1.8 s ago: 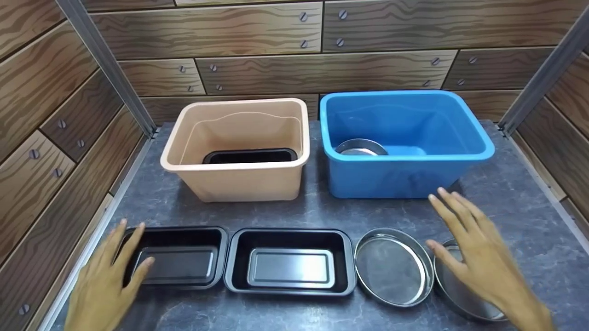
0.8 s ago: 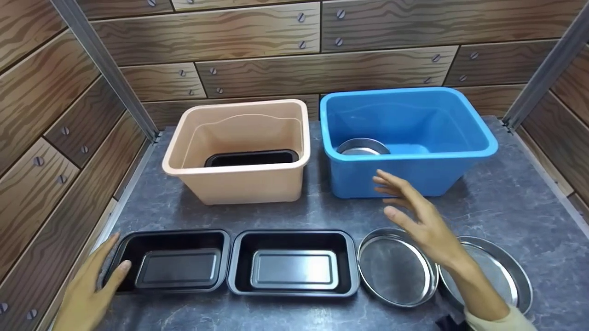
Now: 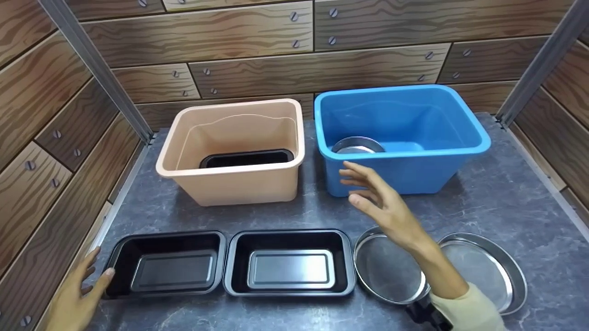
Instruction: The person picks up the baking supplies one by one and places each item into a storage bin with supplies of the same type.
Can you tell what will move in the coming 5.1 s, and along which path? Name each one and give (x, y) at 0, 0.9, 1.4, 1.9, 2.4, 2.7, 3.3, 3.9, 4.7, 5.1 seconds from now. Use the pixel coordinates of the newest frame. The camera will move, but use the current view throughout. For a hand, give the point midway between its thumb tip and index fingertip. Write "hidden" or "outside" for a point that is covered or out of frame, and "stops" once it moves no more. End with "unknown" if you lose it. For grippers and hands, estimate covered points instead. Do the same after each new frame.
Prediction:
black rectangular loaf pan: (165, 264) (165, 264) (165, 264) (165, 264) (165, 264) (165, 264) (162, 266) (149, 265) (142, 251) (138, 234)
left hand: (120, 260) (128, 266) (130, 264) (133, 265) (133, 267) (132, 268) (125, 272) (109, 272) (83, 267) (76, 258)
right hand: (354, 183) (318, 180) (310, 169) (304, 164) stops

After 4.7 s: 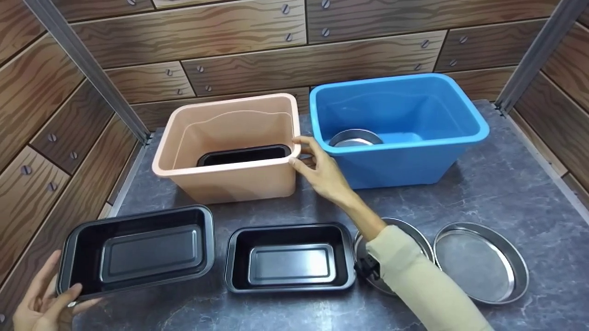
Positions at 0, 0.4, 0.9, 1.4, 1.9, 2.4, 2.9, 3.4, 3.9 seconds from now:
black rectangular loaf pan: (138, 252) (132, 236) (132, 216) (145, 187) (162, 165) (175, 150) (182, 142) (194, 140) (209, 143)
left hand: (84, 270) (76, 261) (75, 245) (91, 217) (113, 193) (128, 177) (136, 167) (152, 159) (172, 156)

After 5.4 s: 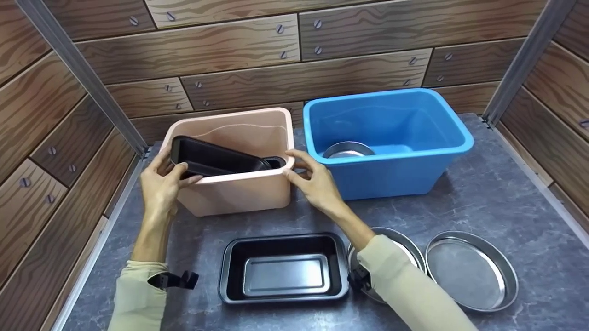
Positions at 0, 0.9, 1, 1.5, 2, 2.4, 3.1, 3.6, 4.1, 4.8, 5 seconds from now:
black rectangular loaf pan: (219, 161) (226, 162) (227, 163) (236, 168) stops
left hand: (192, 160) (198, 163) (198, 163) (190, 161) (189, 165) (189, 168) (198, 171) (202, 174) (202, 176) (204, 179) (205, 181)

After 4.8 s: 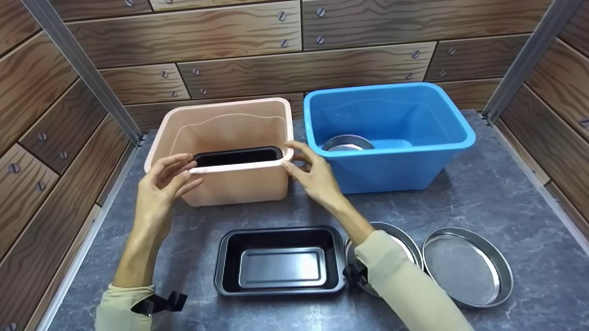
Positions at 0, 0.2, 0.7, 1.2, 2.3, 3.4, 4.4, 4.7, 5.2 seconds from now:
left hand: (202, 170) (202, 171) (204, 186) (211, 206) (216, 241) (235, 255) (234, 260) (233, 259) (227, 256)

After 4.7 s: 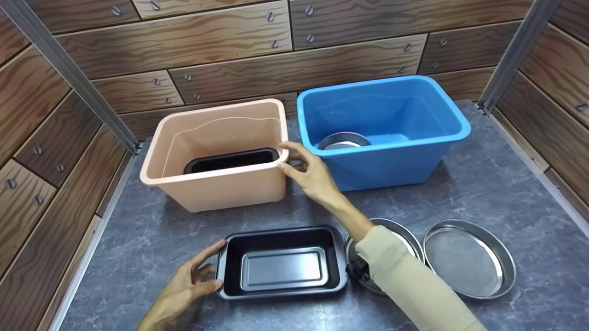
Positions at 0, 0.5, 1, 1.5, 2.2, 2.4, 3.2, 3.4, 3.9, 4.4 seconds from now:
black rectangular loaf pan: (282, 262) (274, 263) (272, 263) (267, 259) (263, 254) (260, 251) (252, 240) (249, 237) (240, 234) (231, 220)
left hand: (234, 263) (227, 260) (224, 260) (219, 258) (214, 255) (212, 254) (198, 249) (193, 248) (183, 247) (169, 240)

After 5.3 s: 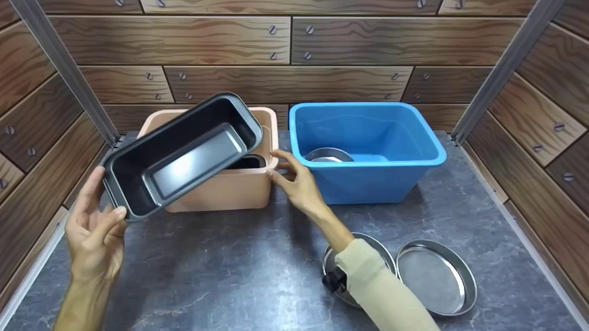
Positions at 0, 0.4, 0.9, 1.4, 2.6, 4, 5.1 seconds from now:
black rectangular loaf pan: (183, 156) (182, 147) (186, 138) (189, 135) (206, 155) (215, 166) (215, 166)
left hand: (129, 194) (134, 182) (142, 168) (146, 156) (167, 153) (190, 166) (269, 178)
right hand: (279, 167) (279, 167) (278, 168) (278, 168) (278, 168) (284, 170) (338, 197)

